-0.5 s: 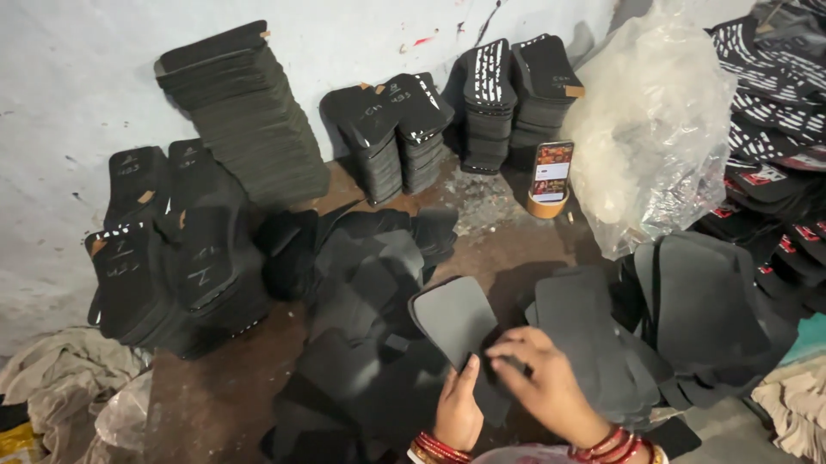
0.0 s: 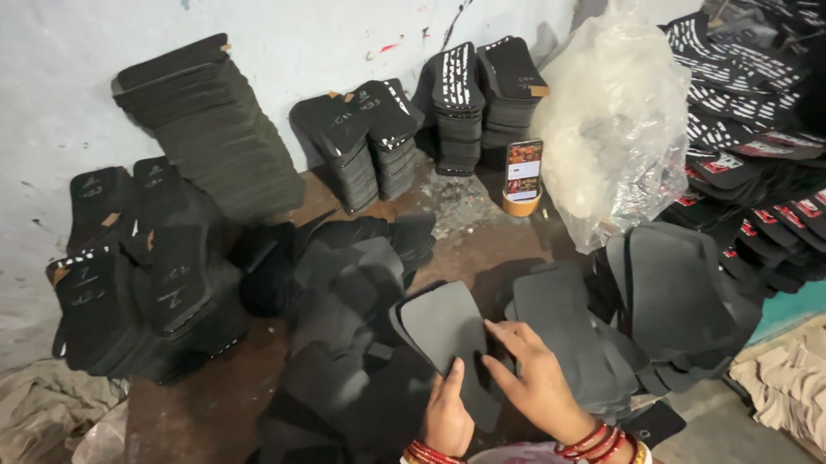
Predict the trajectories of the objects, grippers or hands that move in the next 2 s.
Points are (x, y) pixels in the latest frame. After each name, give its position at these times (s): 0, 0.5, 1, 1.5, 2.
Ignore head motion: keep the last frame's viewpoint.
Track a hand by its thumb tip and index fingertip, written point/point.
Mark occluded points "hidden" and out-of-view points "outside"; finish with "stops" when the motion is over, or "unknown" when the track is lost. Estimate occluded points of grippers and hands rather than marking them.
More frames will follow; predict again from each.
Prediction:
grey fabric cutout: (449, 335) (522, 324) (564, 311) hidden hidden
dark grey fabric cutout: hidden (444, 341) (507, 344) (557, 319) hidden
thin stack of dark fabric cutouts: (443, 345) (444, 347) (451, 342) (460, 346) (555, 310)
left hand: (456, 384)/(462, 355) (443, 370)/(457, 352) (482, 358)/(484, 350) (462, 379)/(462, 359) (403, 405)/(398, 388)
right hand: (488, 361)/(488, 323) (559, 338)/(564, 327) (535, 359)/(543, 338) (521, 367)/(522, 349) (550, 352)/(544, 327)

